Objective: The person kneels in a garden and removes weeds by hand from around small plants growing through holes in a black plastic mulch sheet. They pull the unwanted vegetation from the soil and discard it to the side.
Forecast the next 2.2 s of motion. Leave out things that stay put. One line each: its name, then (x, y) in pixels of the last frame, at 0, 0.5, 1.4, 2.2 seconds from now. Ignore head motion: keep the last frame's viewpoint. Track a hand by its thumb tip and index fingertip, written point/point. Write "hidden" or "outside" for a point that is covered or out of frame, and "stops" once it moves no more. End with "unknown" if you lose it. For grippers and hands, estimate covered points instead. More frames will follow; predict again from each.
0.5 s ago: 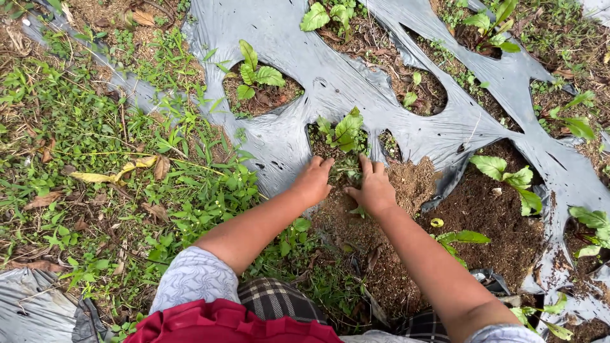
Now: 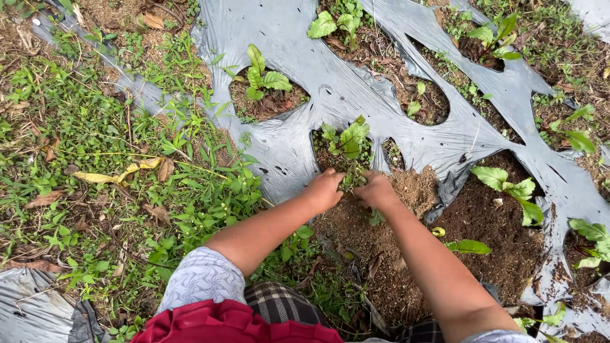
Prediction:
left hand: (340, 192)/(342, 176) (334, 196)/(343, 163) (342, 189)/(343, 163) (346, 197)/(347, 167)
right hand: (356, 195)/(360, 175) (364, 212)/(375, 179) (363, 205)/(366, 169) (354, 193)/(350, 168)

